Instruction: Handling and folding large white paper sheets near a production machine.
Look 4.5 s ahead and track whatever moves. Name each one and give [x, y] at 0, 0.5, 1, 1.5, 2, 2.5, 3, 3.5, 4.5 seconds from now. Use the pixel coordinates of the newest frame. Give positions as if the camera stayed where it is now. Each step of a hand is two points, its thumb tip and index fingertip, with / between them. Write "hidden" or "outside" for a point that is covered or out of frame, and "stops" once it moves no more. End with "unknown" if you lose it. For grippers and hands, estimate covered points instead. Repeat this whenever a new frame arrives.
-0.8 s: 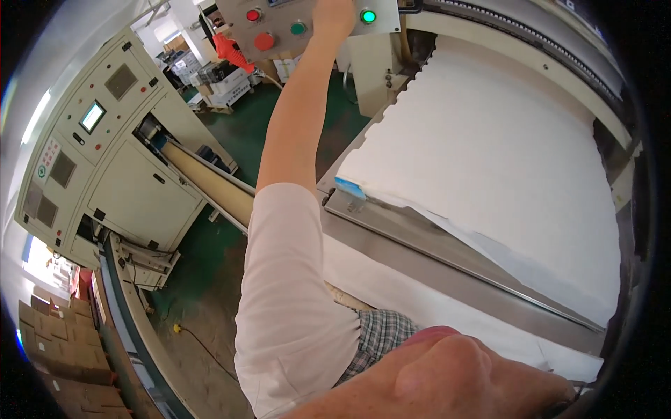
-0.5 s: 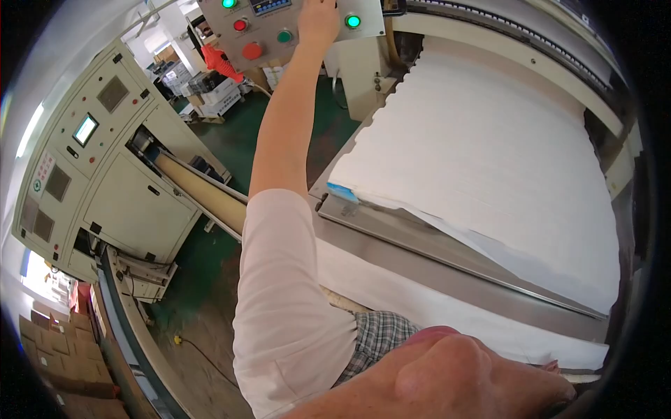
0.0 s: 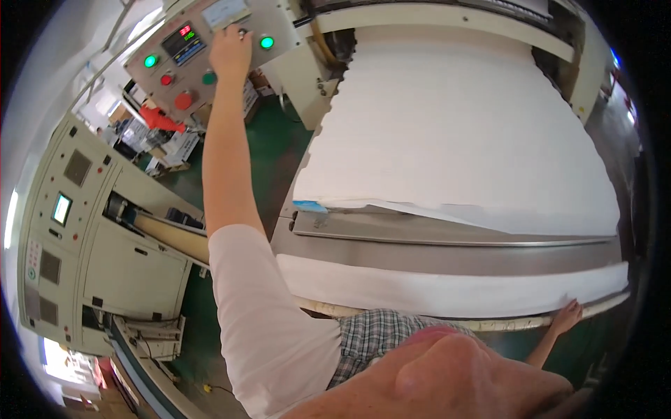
long white paper roll: [451, 294] [445, 305] [439, 307] [436, 306] [417, 296] [424, 296] [455, 278] [488, 258] [446, 269]
left hand: [253, 33]/[240, 31] [267, 81]/[251, 77] [284, 261]/[280, 255] [280, 259]/[270, 248] [291, 289]/[293, 282] [290, 291]/[292, 283] [412, 303]/[420, 295] [544, 316]/[551, 299] [545, 310]/[544, 298]
right hand: [576, 300]/[578, 304] [576, 306]/[579, 308] [582, 307]/[583, 313] [580, 307]/[582, 310] [582, 301]/[584, 303] [583, 302]/[586, 308] [575, 321]/[577, 319] [554, 328]/[556, 323] [557, 306]/[560, 300]

